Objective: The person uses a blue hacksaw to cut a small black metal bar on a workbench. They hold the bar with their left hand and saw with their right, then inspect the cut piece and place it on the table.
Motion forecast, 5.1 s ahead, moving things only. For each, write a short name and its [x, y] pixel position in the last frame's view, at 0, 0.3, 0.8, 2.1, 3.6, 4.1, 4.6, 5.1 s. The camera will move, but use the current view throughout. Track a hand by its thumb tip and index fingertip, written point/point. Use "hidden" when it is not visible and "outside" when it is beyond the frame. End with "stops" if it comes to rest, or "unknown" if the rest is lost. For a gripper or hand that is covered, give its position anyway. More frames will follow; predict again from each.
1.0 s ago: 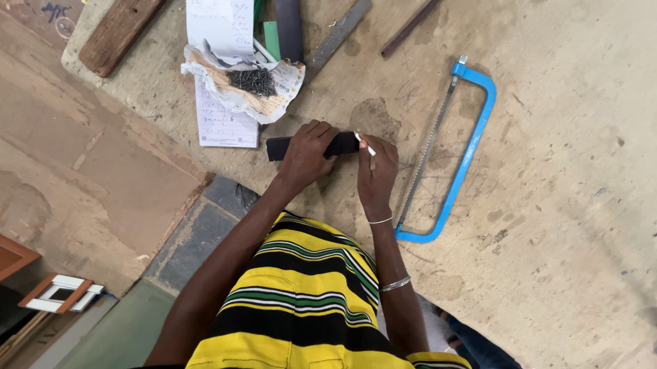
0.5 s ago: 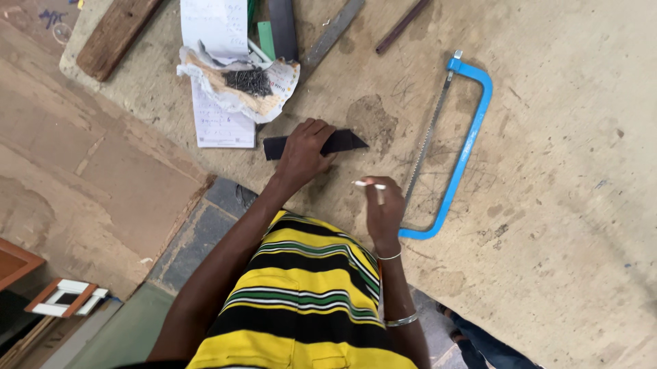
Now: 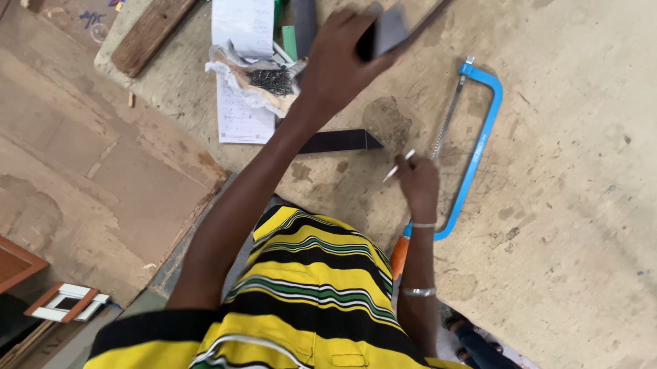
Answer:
blue hacksaw with orange handle: [458, 157] [458, 157] [455, 160] [414, 106] [399, 212] [390, 205] [369, 208] [373, 216]
black bar with pointed end: [335, 141] [335, 141] [331, 134] [333, 131] [338, 173] [344, 161] [320, 167] [329, 176]
black rectangular bar: [380, 33] [406, 16] [406, 16] [406, 16] [406, 16] [406, 16] [406, 16] hidden
white marking pencil: [399, 165] [390, 111] stops
left hand: [391, 61]/[374, 22] [395, 77]/[384, 23] [348, 147]/[349, 121] [363, 145]/[362, 118] [355, 189]/[362, 167] [364, 172]/[373, 155] [339, 185]/[347, 164] [347, 198]/[359, 178]
right hand: [400, 152]/[399, 168] [433, 153]/[441, 156] [395, 234]/[429, 237] [367, 193]/[386, 169] [334, 252]/[329, 250] [338, 240]/[353, 227] [317, 239]/[317, 232] [308, 242]/[324, 232]

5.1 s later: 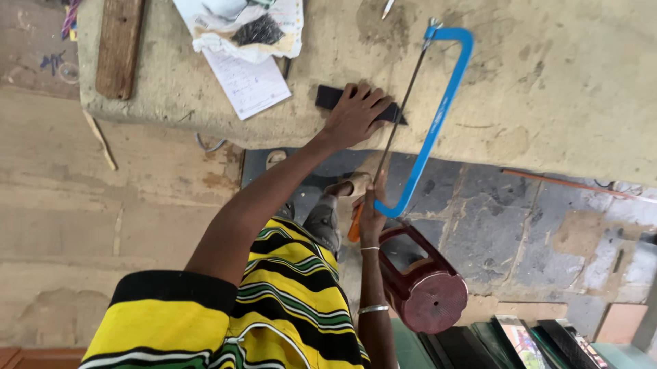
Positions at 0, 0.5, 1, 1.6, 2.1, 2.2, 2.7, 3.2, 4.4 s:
blue hacksaw with orange handle: [421, 125] [419, 124] [420, 123] [422, 123] [422, 121] [421, 122] [423, 115] [424, 105] [424, 96]
right hand: [369, 186]/[376, 171] [368, 188]/[380, 171] [368, 188]/[380, 171] [369, 188]/[381, 171] [369, 188]/[380, 171] [369, 188]/[380, 171] [370, 182]/[382, 164] [372, 175]/[383, 157] [373, 174]/[382, 156]

